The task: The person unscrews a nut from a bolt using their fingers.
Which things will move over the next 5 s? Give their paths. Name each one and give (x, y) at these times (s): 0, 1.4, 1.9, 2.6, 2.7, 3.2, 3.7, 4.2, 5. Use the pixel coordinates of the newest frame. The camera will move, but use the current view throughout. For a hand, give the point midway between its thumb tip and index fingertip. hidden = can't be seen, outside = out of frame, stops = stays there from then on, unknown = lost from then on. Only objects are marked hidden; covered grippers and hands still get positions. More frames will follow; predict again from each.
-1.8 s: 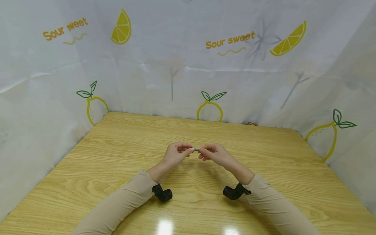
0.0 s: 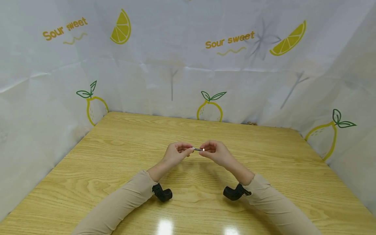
silver metal bolt: (196, 149) (195, 149) (192, 149) (188, 148) (186, 149) (185, 149) (184, 150) (184, 152) (183, 154)
small silver hex nut: (203, 149) (204, 150) (209, 151) (218, 153) (220, 153) (223, 154) (224, 156) stops
left hand: (197, 149) (196, 148) (193, 148) (188, 147) (188, 147) (185, 148) (185, 149) (184, 151) (184, 153)
right hand: (204, 152) (206, 152) (212, 152) (222, 153) (222, 154) (226, 155) (228, 158) stops

